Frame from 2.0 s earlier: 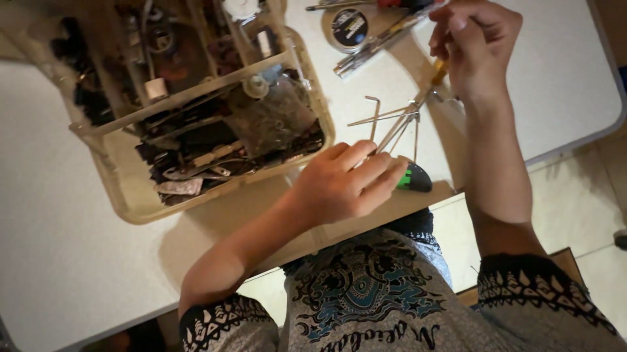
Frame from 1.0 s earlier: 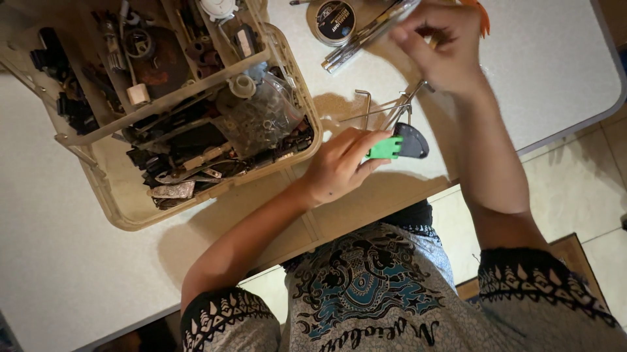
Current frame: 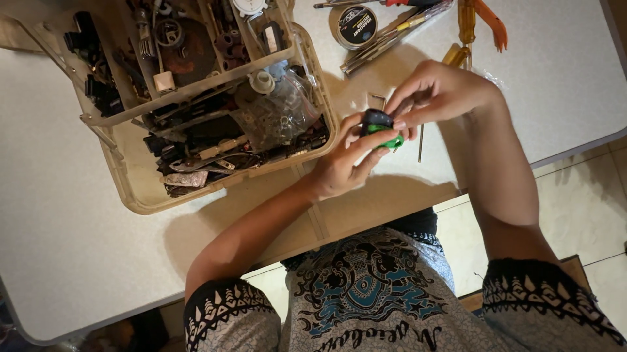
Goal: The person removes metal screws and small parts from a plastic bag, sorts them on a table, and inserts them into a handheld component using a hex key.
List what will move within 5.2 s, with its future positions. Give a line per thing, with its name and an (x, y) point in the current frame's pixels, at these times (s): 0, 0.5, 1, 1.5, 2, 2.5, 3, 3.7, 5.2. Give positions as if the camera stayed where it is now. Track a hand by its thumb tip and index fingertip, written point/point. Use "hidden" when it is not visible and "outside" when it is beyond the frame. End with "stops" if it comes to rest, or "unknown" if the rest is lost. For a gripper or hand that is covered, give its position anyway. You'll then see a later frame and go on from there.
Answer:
green and black hex key holder: (381, 129) (377, 160) (365, 166) (366, 173) (370, 162) (367, 168) (370, 166) (373, 163) (366, 159)
large hex key: (406, 120) (406, 120) (406, 120) (383, 113) (381, 106) (387, 97) stops
medium silver hex key: (384, 115) (384, 115) (384, 115) (371, 104) (367, 97) stops
left hand: (386, 154)/(393, 133) (383, 172)/(388, 144) (377, 175)/(386, 166) (380, 187)/(381, 177) (371, 164)/(395, 154) (367, 149)/(397, 161) (369, 141)/(397, 154) (368, 140)/(397, 150) (361, 133)/(392, 146)
right hand: (403, 124)/(387, 118) (423, 62)/(420, 56) (426, 113)/(425, 99) (421, 93)/(420, 87) (408, 87)/(403, 78) (450, 110)/(441, 100) (440, 119)/(430, 112) (438, 118)/(422, 104) (409, 112)/(416, 106)

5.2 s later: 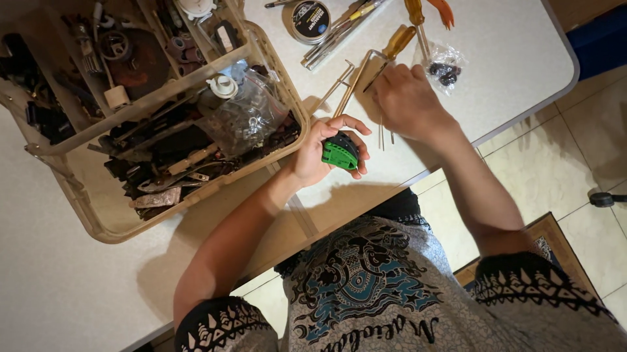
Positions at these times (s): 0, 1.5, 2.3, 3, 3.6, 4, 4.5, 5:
thin silver hex key: (381, 127) (391, 130) (395, 112) (396, 112) (390, 118) (380, 134) (379, 132) (371, 135)
right hand: (378, 99)/(384, 92) (396, 91)/(392, 89) (405, 148)/(398, 132) (403, 141)/(400, 127) (377, 125)/(373, 125) (370, 140)/(363, 139) (366, 142)/(361, 141) (361, 142)/(360, 144)

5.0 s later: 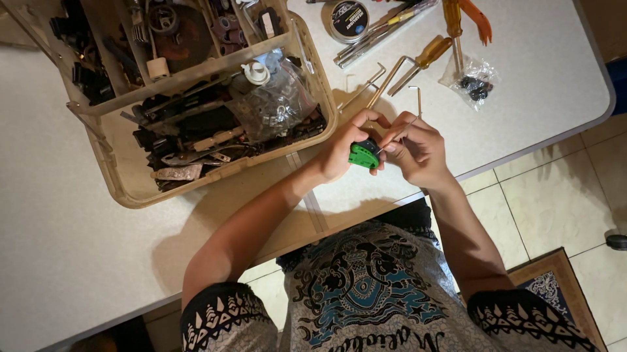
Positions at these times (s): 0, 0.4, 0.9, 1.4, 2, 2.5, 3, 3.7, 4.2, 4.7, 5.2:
thin silver hex key: (398, 136) (398, 142) (384, 122) (385, 122) (367, 147) (361, 166) (355, 175) stops
thin silver hex key: (419, 105) (419, 105) (419, 105) (419, 105) (419, 105) (419, 105) (419, 105) (419, 105) (416, 118) (413, 131) (405, 135)
left hand: (365, 131)/(385, 126) (364, 138)/(381, 118) (359, 126)/(382, 119) (360, 124)/(385, 124) (356, 121)/(381, 123) (353, 118)/(377, 121) (365, 137)/(378, 136) (368, 144)/(380, 140) (360, 138)/(375, 138) (372, 139)/(389, 151) (370, 129)/(388, 151)
right hand: (385, 143)/(383, 145) (382, 151)/(383, 150) (375, 165)/(433, 107) (367, 166)/(414, 109) (360, 170)/(407, 118) (366, 163)/(377, 141) (396, 150)/(398, 133) (422, 117)/(431, 96) (414, 122)/(423, 105) (414, 135)/(417, 131) (403, 137)/(404, 133)

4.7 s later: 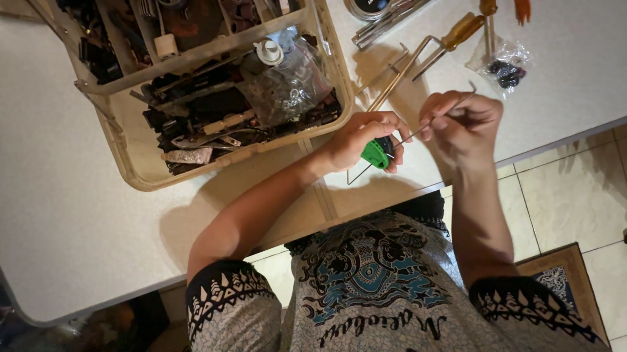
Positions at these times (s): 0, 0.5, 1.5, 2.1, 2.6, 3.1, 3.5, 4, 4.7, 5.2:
green and black hex key holder: (377, 152) (377, 149) (376, 147) (374, 135) (374, 136) (373, 133) (373, 131) (376, 134) (374, 148) (371, 142)
thin silver hex key: (367, 168) (366, 168) (363, 167) (370, 161) (370, 161) (369, 160) (368, 160) (368, 164) (356, 169) (353, 165)
thin silver hex key: (435, 118) (427, 123) (414, 132) (401, 97) (399, 103) (375, 141) (367, 156) (366, 161) (353, 167) (351, 163)
left hand: (388, 126)/(405, 139) (387, 115)/(404, 139) (382, 111)/(390, 139) (372, 103)/(401, 120) (371, 104)/(402, 117) (367, 101)/(397, 108) (369, 101)/(397, 109) (377, 111)/(395, 109) (384, 123)/(392, 143) (378, 114)/(392, 136)
right hand: (433, 123)/(437, 118) (422, 125)/(423, 121) (405, 137)/(407, 130) (383, 154)/(433, 85) (378, 153)/(425, 86) (381, 157)/(417, 103) (381, 152)/(405, 117) (383, 149)/(410, 112) (428, 49)/(417, 44) (407, 59)/(398, 49)

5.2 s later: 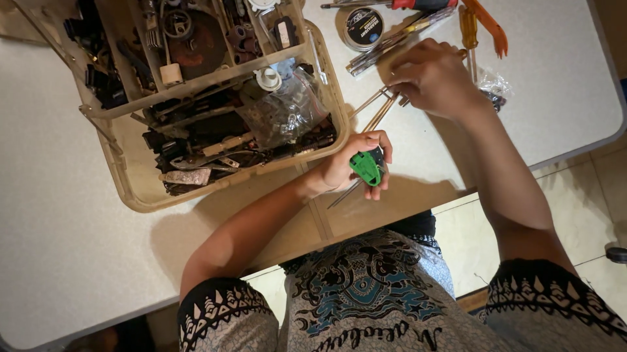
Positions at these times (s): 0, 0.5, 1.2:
thin silver hex key: (351, 189) (357, 190) (363, 192)
thin silver hex key: (349, 188) (355, 189) (361, 190)
medium silver hex key: (369, 102) (450, 88) (426, 145)
right hand: (398, 89)/(390, 80) (462, 83)/(463, 76) (454, 123)/(447, 121)

